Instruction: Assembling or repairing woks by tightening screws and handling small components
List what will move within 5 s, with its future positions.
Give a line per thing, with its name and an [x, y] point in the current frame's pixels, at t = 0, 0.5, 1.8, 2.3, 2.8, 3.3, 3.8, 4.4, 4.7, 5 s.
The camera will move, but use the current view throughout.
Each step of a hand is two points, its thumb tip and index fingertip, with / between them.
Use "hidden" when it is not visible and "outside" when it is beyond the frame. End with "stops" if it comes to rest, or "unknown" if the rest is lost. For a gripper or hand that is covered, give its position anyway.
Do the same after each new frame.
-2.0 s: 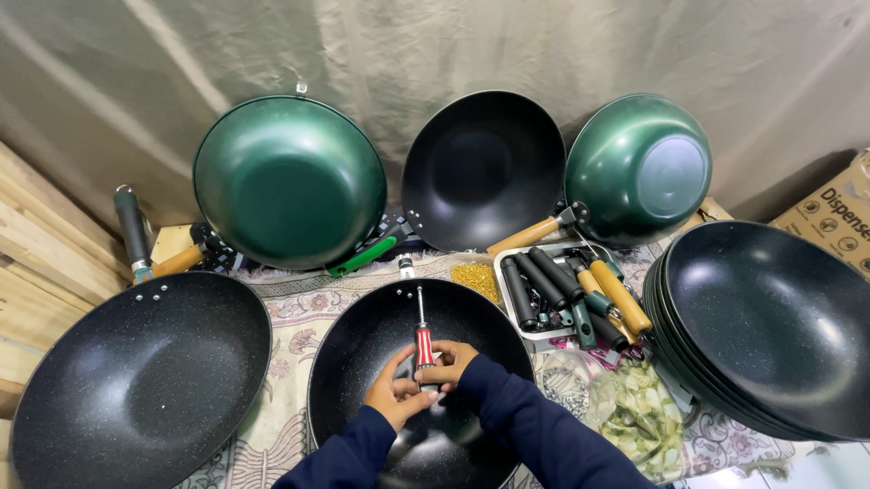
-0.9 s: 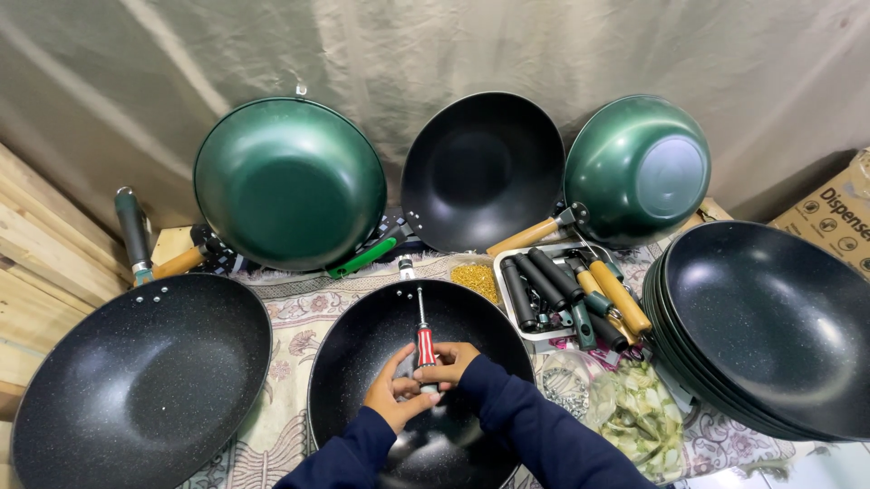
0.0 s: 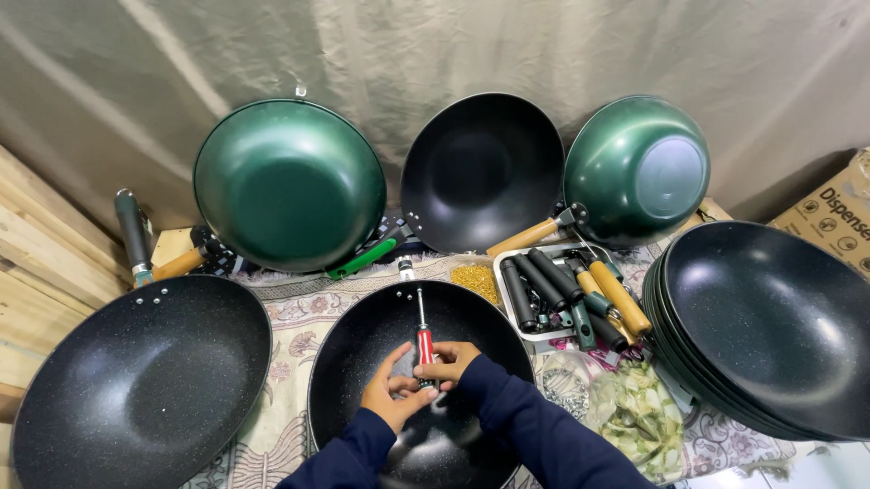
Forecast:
red-handled screwdriver: [424, 346] [424, 346] [426, 345] [423, 347] [427, 347] [426, 348] [466, 327] [543, 289] stops
black speckled wok: [420, 394] [420, 394] [420, 394] [420, 394] [420, 394] [420, 394] [420, 394] [421, 378] [418, 378] [410, 378]
left hand: [435, 393]/[410, 345] [434, 391]/[412, 346] [434, 390]/[415, 347] [432, 390]/[414, 347] [435, 394]/[414, 346] [430, 394]/[411, 348] [458, 377]/[437, 322] [523, 341]/[504, 295] [523, 351]/[483, 300] [523, 393]/[502, 328]
right hand: [415, 371]/[415, 361] [416, 370]/[417, 355] [417, 367]/[416, 355] [417, 366]/[414, 354] [418, 367]/[417, 348] [418, 362]/[415, 350] [444, 344]/[442, 323] [523, 306]/[534, 281] [526, 305]/[530, 295] [494, 304]/[493, 294]

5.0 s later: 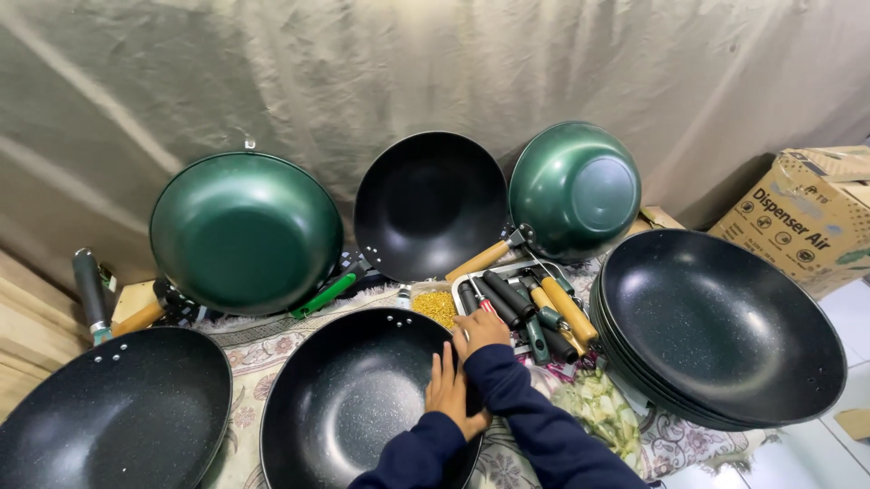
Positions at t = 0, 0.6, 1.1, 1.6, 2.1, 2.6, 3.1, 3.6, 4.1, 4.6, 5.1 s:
black speckled wok: [372, 412] [367, 409] [360, 403] [358, 422] stops
black cylindrical wok handle: [508, 295] [508, 295] [508, 295] [508, 295] [508, 295] [508, 295] [497, 283] [498, 278] [406, 336] [388, 366] [367, 362]
left hand: [489, 414]/[464, 352] [435, 375]/[438, 356] [429, 338]/[405, 303] [438, 351]/[409, 327] [436, 351]/[408, 327] [432, 355]/[413, 331] [520, 311]/[506, 296] [496, 306]/[492, 299] [399, 343]/[391, 312] [400, 376]/[387, 349] [385, 361]/[358, 340]
right hand: [455, 328]/[454, 318] [455, 344]/[448, 328] [456, 350]/[453, 335] [455, 321]/[447, 338] [443, 326]/[437, 326] [446, 342]/[461, 314] [508, 302]/[513, 284] [507, 294]/[512, 278] [435, 347]/[427, 319] [412, 353]/[398, 339] [408, 367]/[387, 358]

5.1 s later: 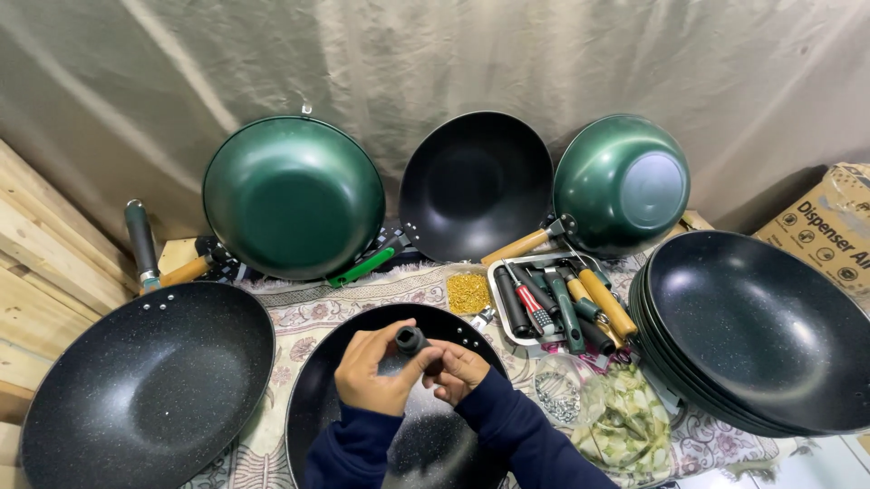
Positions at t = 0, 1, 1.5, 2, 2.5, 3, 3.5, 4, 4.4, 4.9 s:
black speckled wok: [401, 412] [401, 412] [398, 412] [393, 418] [413, 444] stops
black cylindrical wok handle: [416, 345] [455, 325] [520, 314] [534, 316] [493, 295] [473, 289] stops
left hand: [437, 346]/[412, 323] [426, 356]/[416, 321] [463, 371]/[455, 331] [460, 344]/[460, 323] [448, 362]/[439, 345] [448, 363]/[438, 346] [447, 363]/[437, 345] [446, 363]/[441, 341] [445, 362]/[444, 327] [446, 363]/[443, 327]
right hand: [445, 354]/[422, 343] [496, 317]/[502, 286] [544, 295]/[558, 287] [555, 291]/[565, 291] [502, 274]/[518, 265] [471, 268]/[485, 253] [459, 271]/[470, 251] [460, 283]/[478, 259] [454, 292]/[471, 260] [446, 321]/[455, 298]

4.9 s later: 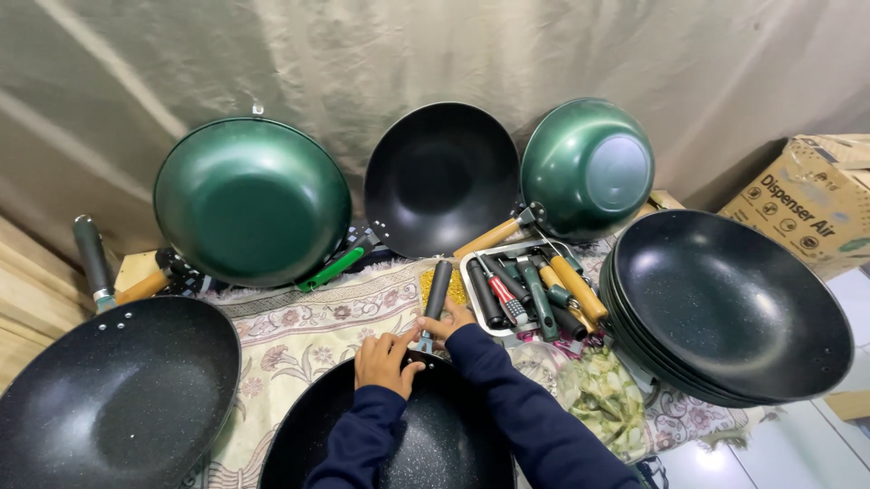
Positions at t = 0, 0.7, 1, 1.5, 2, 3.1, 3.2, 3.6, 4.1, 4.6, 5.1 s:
green end cap with long bolt: [559, 295] [559, 295] [559, 295] [555, 287] [552, 280] [481, 295] [487, 304] [471, 338] [485, 333] [468, 332] [493, 326]
left hand: [420, 364]/[415, 327] [414, 363]/[415, 315] [484, 330]/[495, 299] [537, 326]/[529, 300] [530, 331]/[524, 308] [427, 342]/[432, 336] [441, 348]/[447, 347] [450, 339]/[453, 344] [479, 355]/[478, 329] [467, 347]/[444, 335] [448, 332]/[419, 329]
right hand: [417, 321]/[427, 297] [433, 349]/[431, 327] [494, 311]/[493, 293] [554, 294]/[543, 274] [544, 285]/[546, 265] [502, 284]/[480, 275] [502, 278]/[487, 284] [538, 274]/[515, 274] [513, 282]/[490, 281] [476, 306]/[457, 304] [510, 307]/[500, 293]

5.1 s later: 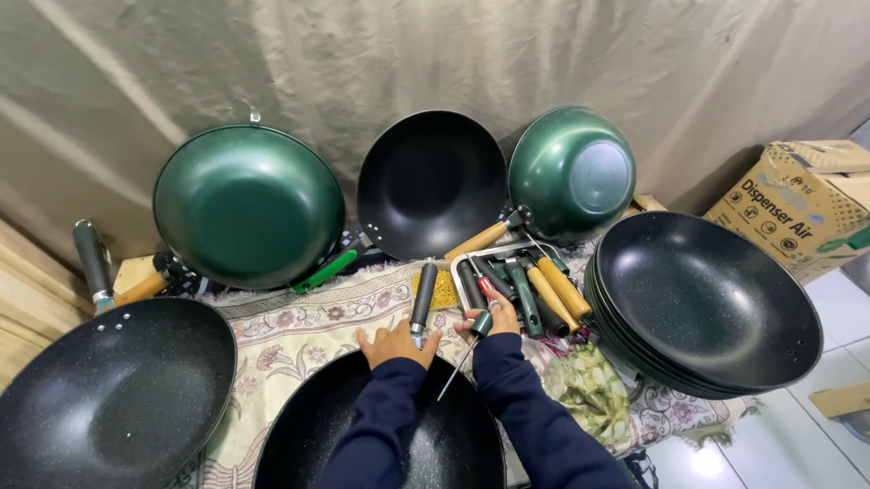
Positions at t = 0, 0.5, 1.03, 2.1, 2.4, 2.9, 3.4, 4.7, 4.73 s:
black speckled wok: [379, 446] [363, 450] [358, 451] stops
black cylindrical wok handle: [424, 296] [435, 317] stops
green end cap with long bolt: [481, 325] [509, 291] [517, 244] [452, 284] stops
left hand: [437, 330]/[409, 329] [436, 359]/[418, 352] [431, 355]/[413, 352] [427, 355]/[414, 357] [429, 356]/[416, 356] [428, 357]/[414, 357] [434, 349]/[417, 350] [431, 352]/[412, 357] [431, 352]/[412, 358]
right hand: [498, 306]/[488, 292] [525, 271]/[514, 261] [531, 240]/[530, 224] [457, 262]/[455, 262] [451, 266]/[453, 260] [470, 261]/[456, 263] [451, 264]/[453, 257] stops

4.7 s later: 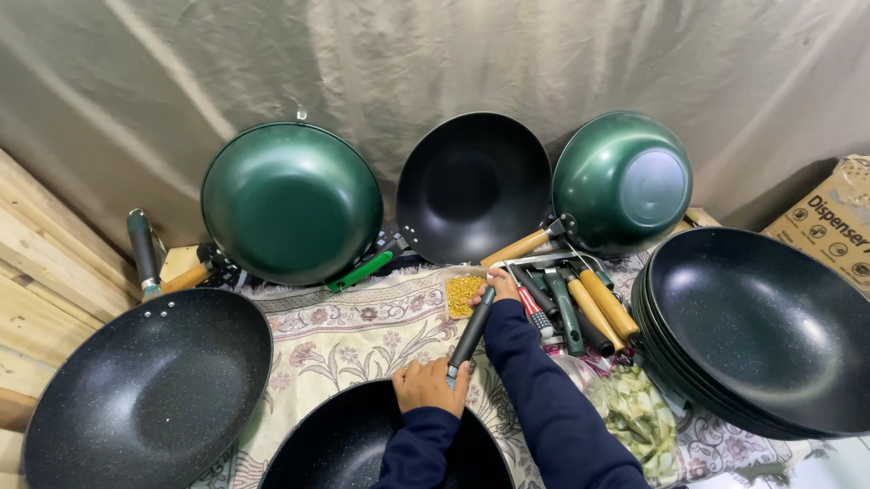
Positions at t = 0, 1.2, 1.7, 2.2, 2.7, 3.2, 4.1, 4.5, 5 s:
right hand: [491, 279]/[490, 272] [485, 277]/[481, 267] [503, 266]/[478, 265] [485, 276]/[486, 271] [493, 269]/[486, 279] [486, 271]/[486, 284] [502, 277]/[478, 263] [491, 271]/[483, 275] [501, 269]/[488, 274]

